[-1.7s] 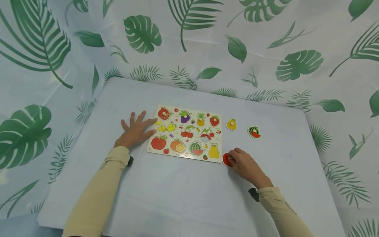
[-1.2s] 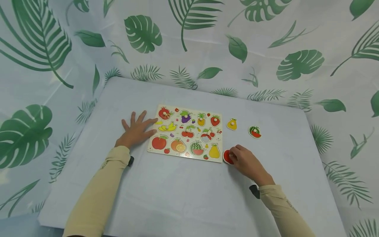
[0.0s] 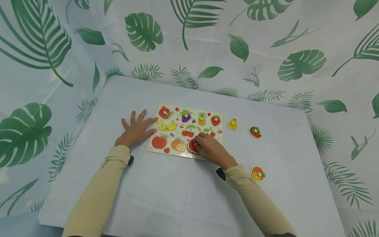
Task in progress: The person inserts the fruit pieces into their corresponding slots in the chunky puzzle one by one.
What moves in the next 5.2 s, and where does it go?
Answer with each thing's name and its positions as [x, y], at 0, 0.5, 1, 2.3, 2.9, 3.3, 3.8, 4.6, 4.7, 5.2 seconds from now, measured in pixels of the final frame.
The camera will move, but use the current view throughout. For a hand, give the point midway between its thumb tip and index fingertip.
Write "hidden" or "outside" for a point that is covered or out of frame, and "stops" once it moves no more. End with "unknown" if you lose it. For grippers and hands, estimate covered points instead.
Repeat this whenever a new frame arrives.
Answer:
red apple puzzle piece: [195, 146] [177, 144] [166, 142] [158, 141] stops
right hand: [201, 145] [184, 143] [171, 142] [162, 138] [163, 139] [167, 141] [183, 138] [228, 141] [233, 142] [256, 156]

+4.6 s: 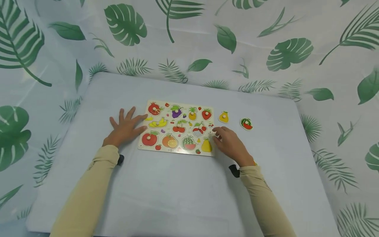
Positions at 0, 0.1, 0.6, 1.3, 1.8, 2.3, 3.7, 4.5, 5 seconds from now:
orange fruit puzzle piece: [248, 166] [248, 166] [248, 166] [249, 166] [249, 165] [246, 158] [191, 134] [169, 135] [167, 139]
right hand: [219, 136] [224, 136] [247, 149] [255, 165] [255, 166] [252, 159] [197, 130] [178, 135] [175, 138]

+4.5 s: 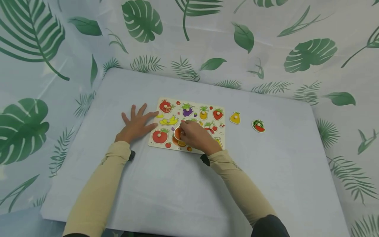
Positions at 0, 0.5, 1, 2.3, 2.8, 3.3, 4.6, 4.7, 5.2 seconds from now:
right hand: [189, 134] [186, 138] [186, 139] [188, 138] [202, 133] [226, 129] [265, 122] stops

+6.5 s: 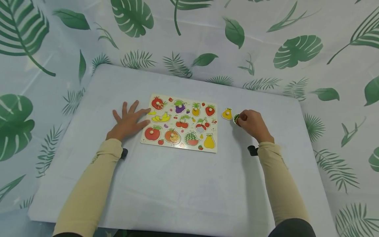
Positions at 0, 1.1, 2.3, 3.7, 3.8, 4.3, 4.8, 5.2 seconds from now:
watermelon puzzle piece: [239, 120] [209, 126] [192, 137] stops
right hand: [245, 120] [215, 126] [197, 137] stops

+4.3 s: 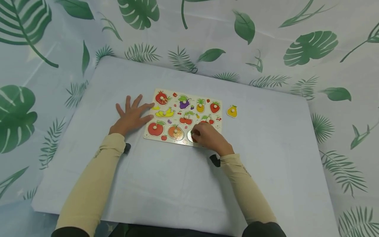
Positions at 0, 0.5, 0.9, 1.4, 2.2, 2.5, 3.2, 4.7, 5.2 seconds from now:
yellow pear puzzle piece: [232, 111] [232, 111] [232, 111] [232, 111] [232, 111] [232, 111] [232, 111] [221, 124] [214, 135]
right hand: [198, 136] [198, 137] [199, 135] [216, 122] [240, 107] [240, 106] [238, 111] [227, 124] [221, 135]

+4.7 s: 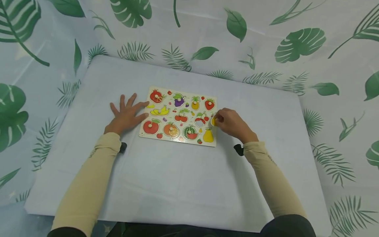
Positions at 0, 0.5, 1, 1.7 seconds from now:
yellow pear puzzle piece: [216, 120] [209, 132] [207, 135] [208, 136]
right hand: [222, 121] [216, 132] [214, 135] [212, 137]

